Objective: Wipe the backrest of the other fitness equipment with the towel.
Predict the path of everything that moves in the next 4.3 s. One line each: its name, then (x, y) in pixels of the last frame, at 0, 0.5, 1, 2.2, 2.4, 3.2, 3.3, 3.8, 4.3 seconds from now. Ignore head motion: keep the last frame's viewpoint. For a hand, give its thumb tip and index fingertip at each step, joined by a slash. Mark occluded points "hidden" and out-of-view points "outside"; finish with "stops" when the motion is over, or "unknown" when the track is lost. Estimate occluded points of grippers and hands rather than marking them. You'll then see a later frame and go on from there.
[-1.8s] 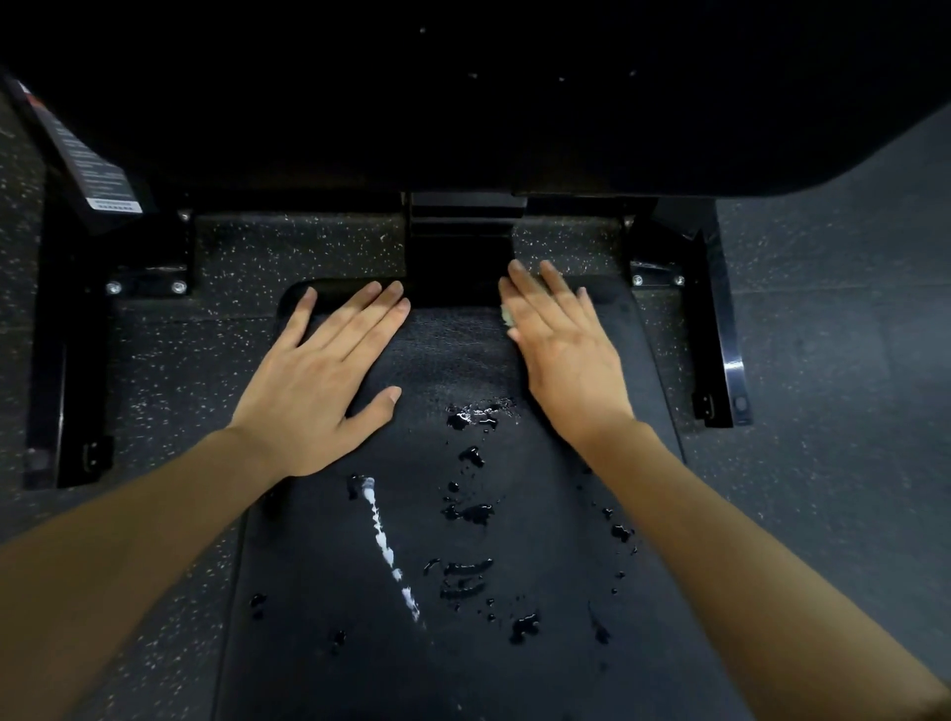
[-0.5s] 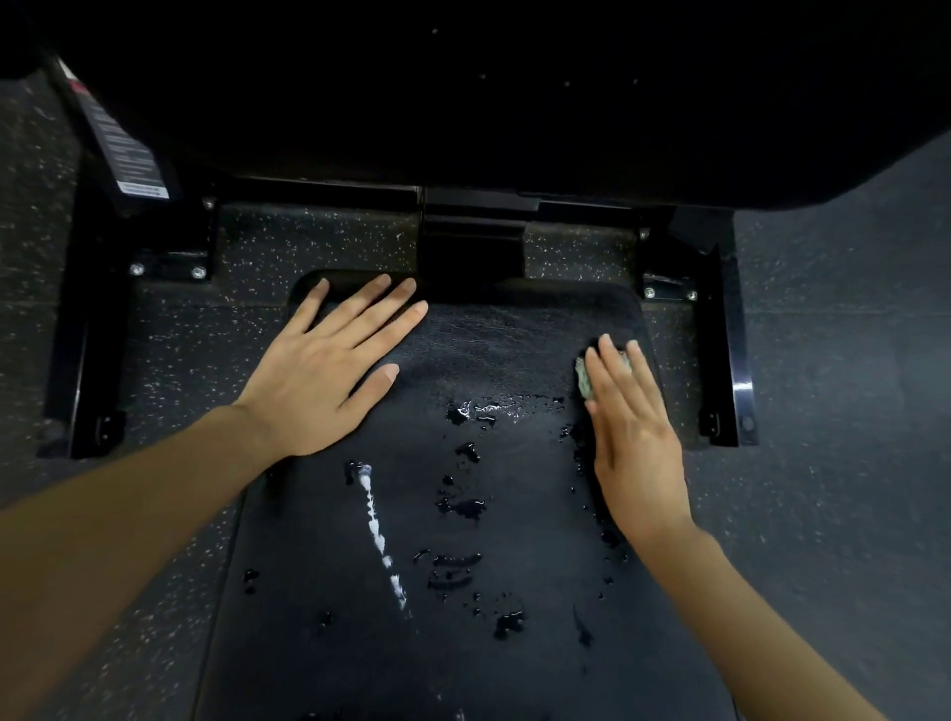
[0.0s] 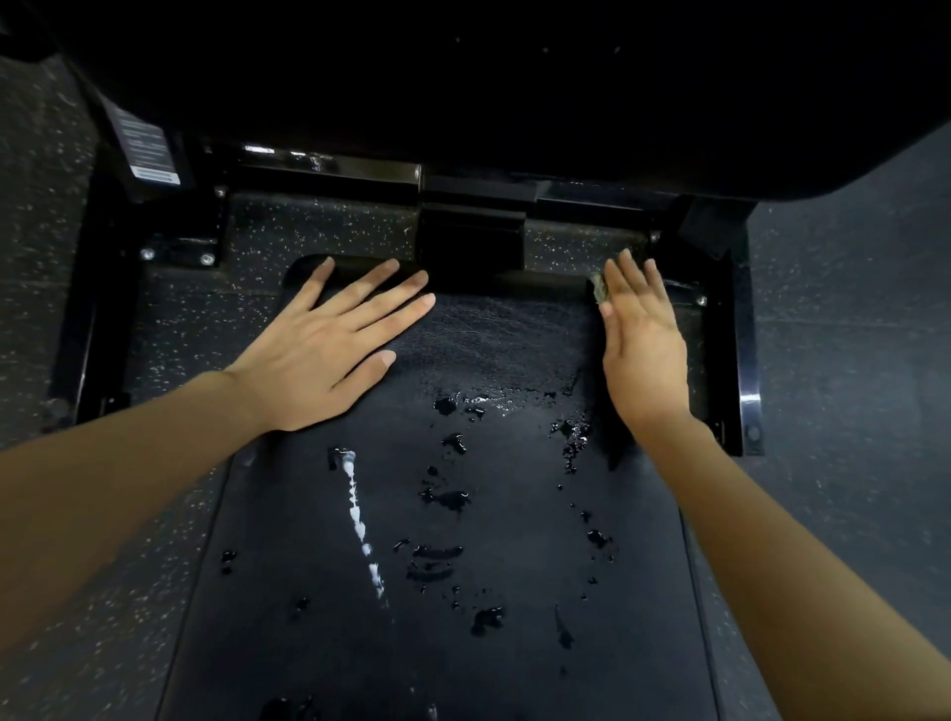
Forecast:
small teal towel: (612, 290) (588, 383) (553, 385) (485, 404) (532, 401) (478, 420) (463, 419) (361, 418) (324, 414)
left hand: (388, 345)/(420, 289) (389, 348)/(424, 292) (395, 353)/(450, 309) stops
right hand: (606, 304)/(611, 272) (602, 412)/(591, 357) (511, 411)/(521, 357) (505, 457)/(495, 381) (520, 432)/(538, 379) (476, 475)/(497, 401) (426, 460)/(459, 395) (384, 490)/(370, 392) (276, 473)/(302, 387)

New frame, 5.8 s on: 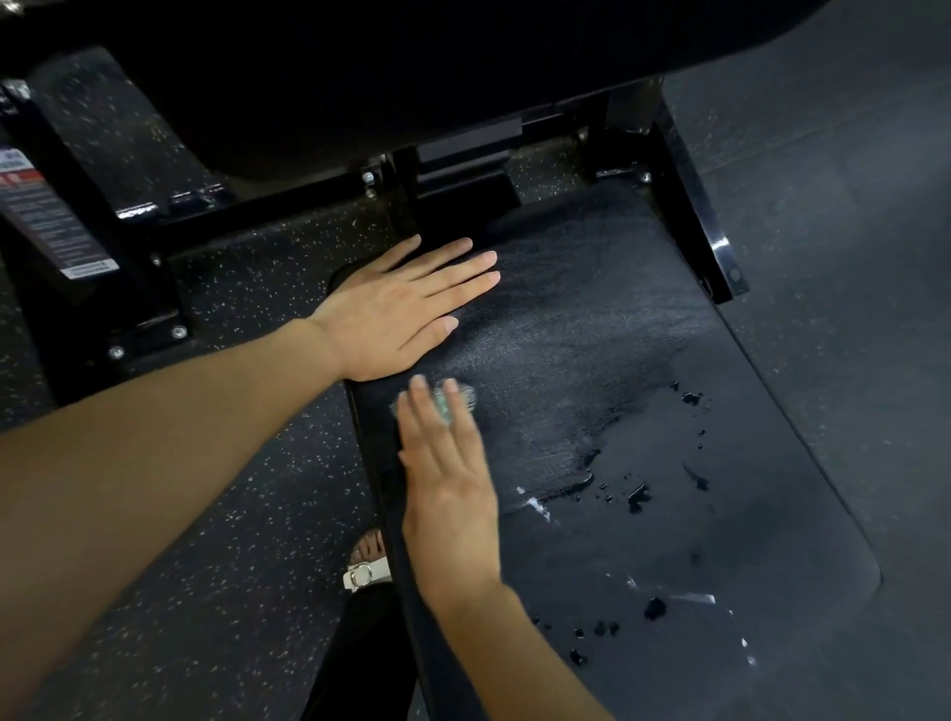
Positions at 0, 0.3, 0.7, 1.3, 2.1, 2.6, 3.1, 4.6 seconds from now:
small teal towel: (440, 403) (405, 428) (575, 371) (580, 393) (569, 415) (688, 350) (672, 365) (722, 408)
left hand: (454, 315)/(491, 269) (455, 317)/(489, 267) (474, 342)/(499, 283) (489, 356)/(508, 293) (530, 373)/(544, 311) (552, 374)/(566, 312) (583, 374)/(594, 312) (614, 376)/(625, 316)
right hand: (409, 469)/(413, 388) (446, 478)/(395, 419) (576, 420)/(566, 355) (626, 443)/(569, 376) (619, 461)/(561, 397) (692, 406)/(673, 339) (712, 414)/(663, 349) (743, 437)/(716, 387)

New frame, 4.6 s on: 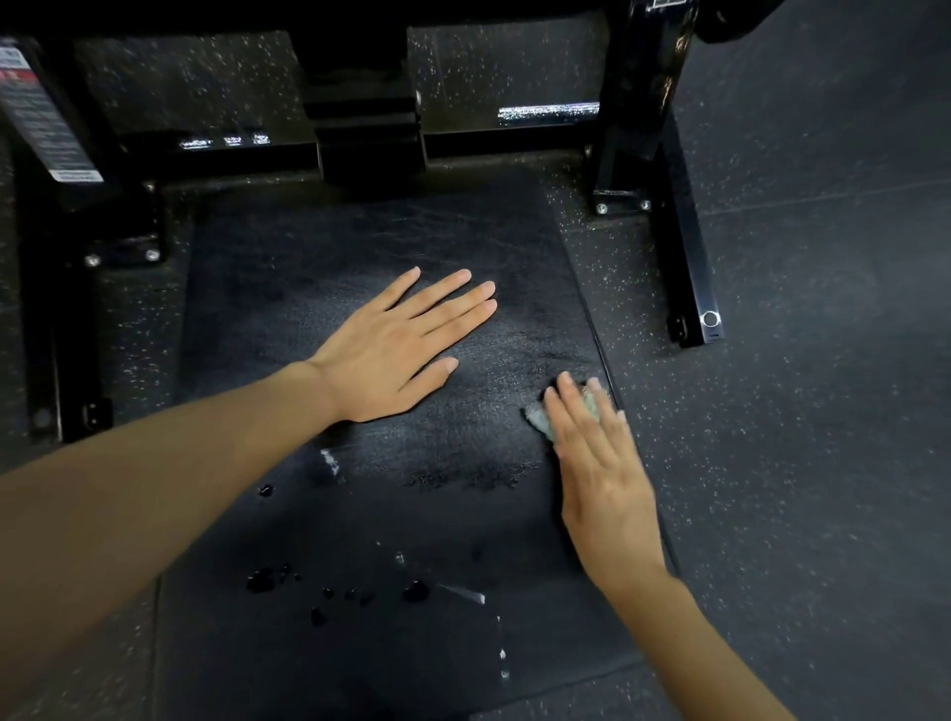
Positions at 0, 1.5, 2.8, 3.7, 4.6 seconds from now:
small teal towel: (563, 413) (396, 432) (345, 451) (403, 445) (362, 441)
left hand: (454, 353)/(485, 297) (365, 378)/(420, 342) (341, 372)/(397, 340) (316, 380)/(369, 342) (296, 378)/(354, 344)
right hand: (580, 449)/(559, 390) (359, 488)/(373, 404) (362, 511)/(348, 422) (380, 473)/(400, 421) (366, 496)/(356, 417)

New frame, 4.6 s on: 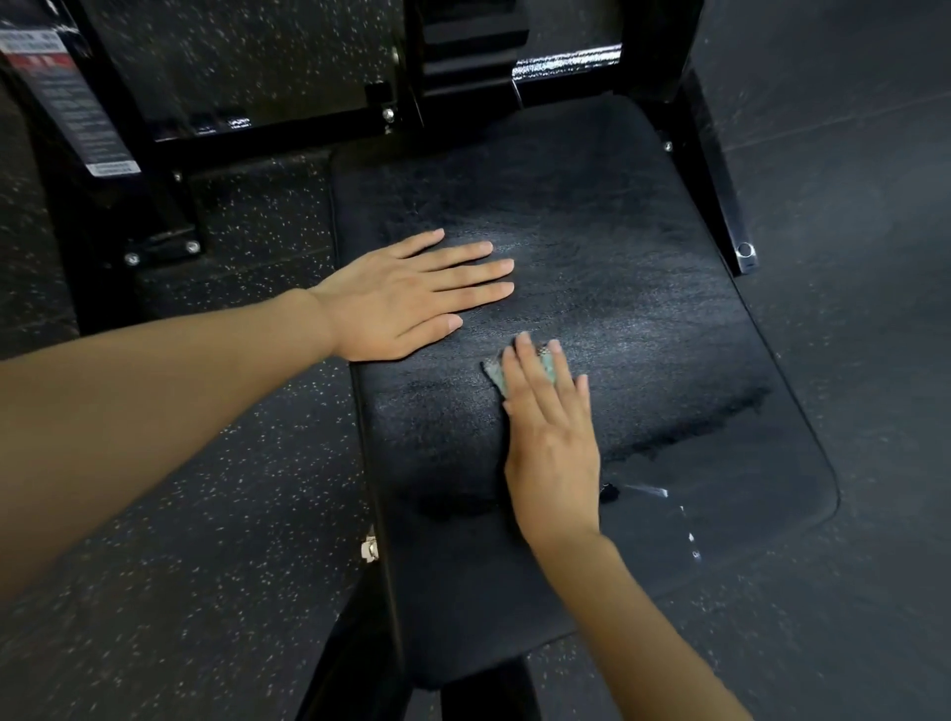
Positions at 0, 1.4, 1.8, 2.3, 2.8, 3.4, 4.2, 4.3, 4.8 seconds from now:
small teal towel: (522, 372) (454, 456) (585, 433) (490, 487) (587, 454) (426, 535) (401, 564) (448, 551) (519, 541)
left hand: (461, 316)/(506, 279) (471, 359)/(507, 306) (476, 379)/(508, 323) (469, 427)/(505, 369) (471, 430)/(505, 370) (465, 429)/(509, 381) (467, 434)/(510, 382) (466, 438)/(508, 382) (484, 456)/(514, 393)
right hand: (528, 424)/(518, 348) (434, 528)/(425, 436) (609, 494)/(574, 414) (486, 563)/(460, 478) (580, 514)/(573, 437) (467, 603)/(422, 510) (414, 626)/(384, 542) (486, 630)/(438, 527) (512, 624)/(492, 523)

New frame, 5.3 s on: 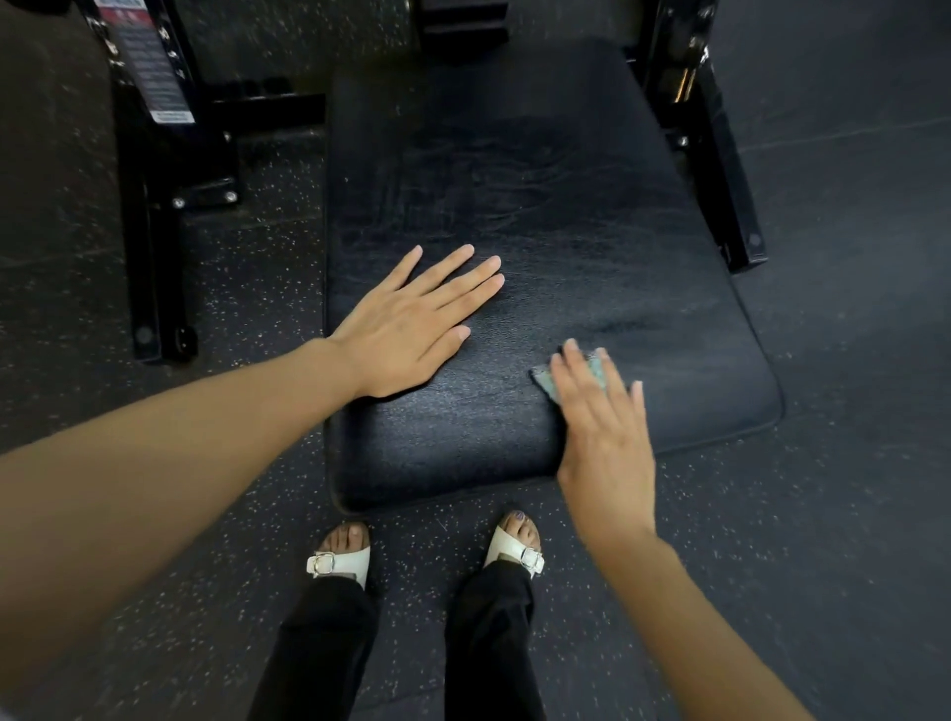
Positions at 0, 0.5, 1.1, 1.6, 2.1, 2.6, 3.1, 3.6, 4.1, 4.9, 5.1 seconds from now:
small teal towel: (572, 378) (573, 376) (653, 347) (544, 372) (636, 333) (629, 337) (635, 345) (709, 310) (720, 365) (693, 395) (677, 395)
left hand: (464, 326)/(493, 272) (481, 322)/(505, 270) (482, 322)/(506, 269) (482, 324)/(505, 269) (500, 328)/(513, 269) (513, 328)/(527, 269) (545, 327)/(555, 269) (579, 329)/(587, 271) (598, 331)/(609, 273) (603, 333)/(618, 276) (604, 337)/(618, 281)
right hand: (593, 450)/(563, 358) (550, 434)/(563, 343) (667, 412)/(648, 327) (582, 440)/(532, 356) (619, 390)/(619, 315) (665, 404)/(621, 318) (609, 409)/(618, 320) (733, 367)/(699, 296) (722, 426)/(708, 345) (646, 403)/(667, 360) (640, 405)/(651, 362)

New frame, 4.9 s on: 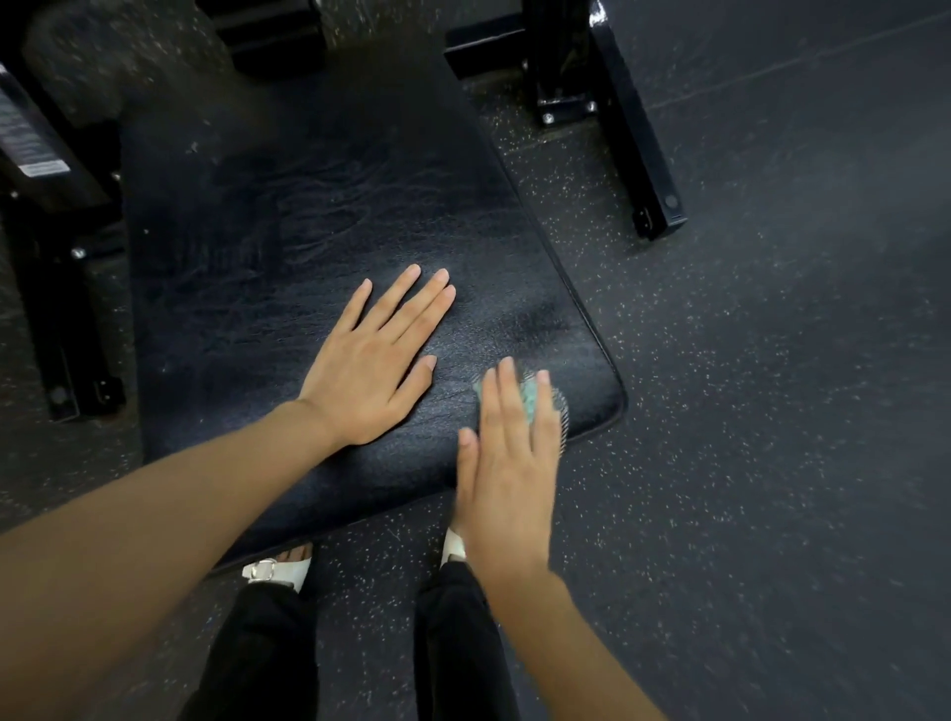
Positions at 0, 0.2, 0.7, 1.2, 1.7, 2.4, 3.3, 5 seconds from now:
small teal towel: (523, 404) (511, 406) (474, 421) (337, 478) (376, 451) (226, 563) (312, 543) (369, 522)
left hand: (430, 352)/(444, 288) (430, 356)/(444, 293) (350, 416)/(403, 375) (295, 435)/(349, 391) (285, 437)/(340, 395) (291, 502)/(361, 474) (339, 495)/(406, 468) (424, 439)/(483, 406)
right hand: (470, 421)/(500, 369) (470, 422)/(486, 374) (435, 413)/(476, 379) (288, 475)/(329, 430) (336, 458)/(377, 412) (187, 570)/(276, 546) (295, 552)/(365, 518) (368, 522)/(435, 501)

